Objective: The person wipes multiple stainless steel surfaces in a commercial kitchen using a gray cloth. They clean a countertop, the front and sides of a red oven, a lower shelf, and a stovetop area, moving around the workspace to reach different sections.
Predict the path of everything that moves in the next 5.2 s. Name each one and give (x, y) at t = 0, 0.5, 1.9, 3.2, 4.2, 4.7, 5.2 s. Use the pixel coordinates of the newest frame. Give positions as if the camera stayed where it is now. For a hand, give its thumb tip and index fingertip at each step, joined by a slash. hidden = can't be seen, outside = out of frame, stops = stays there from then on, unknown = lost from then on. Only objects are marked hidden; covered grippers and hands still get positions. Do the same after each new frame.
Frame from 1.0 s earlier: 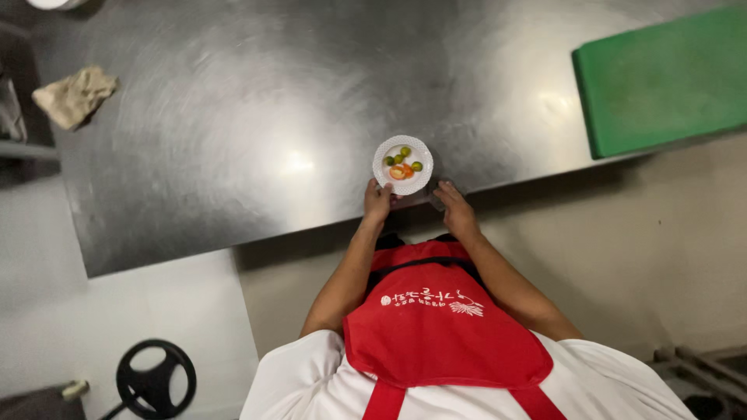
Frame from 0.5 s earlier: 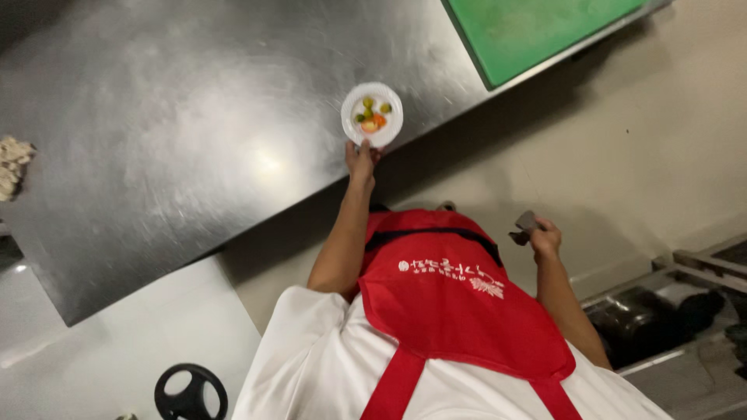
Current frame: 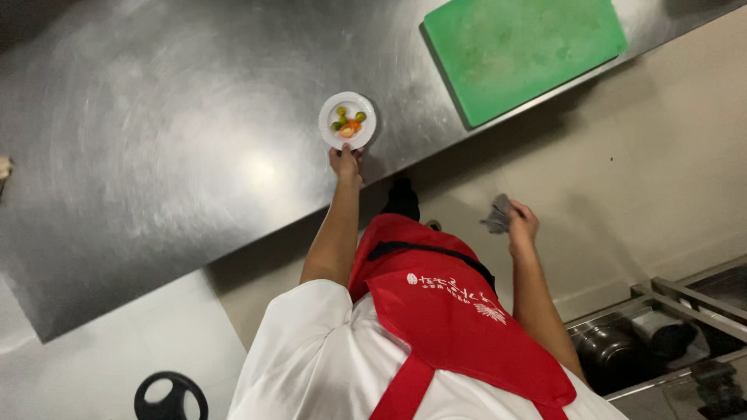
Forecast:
small white plate with limes and tomato: (347, 121) (328, 10) outside outside hidden hidden hidden
gray cloth: (500, 215) (436, 144) (450, 119) (691, 242) outside outside outside
left hand: (346, 138)/(343, 136) (338, 37)/(332, 33) (460, 100)/(450, 99) (732, 189)/(729, 186) outside outside outside
right hand: (506, 208)/(509, 198) (438, 135)/(438, 124) (465, 116)/(475, 102) (703, 241)/(699, 246) outside outside outside

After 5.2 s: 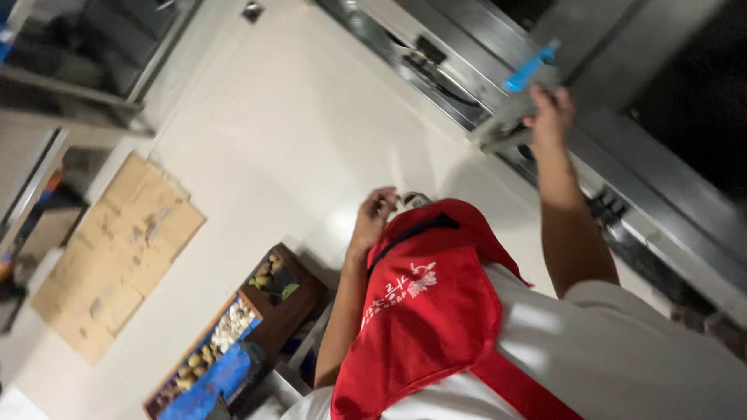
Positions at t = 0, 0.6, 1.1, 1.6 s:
gray cloth: (539, 96) (333, 109) (218, 96) outside
left hand: (391, 199)/(392, 189) (321, 243)/(322, 238) (213, 245)/(216, 241) (198, 191)/(203, 188)
right hand: (534, 88)/(539, 93) (330, 101)/(338, 105) (214, 94)/(226, 93) outside

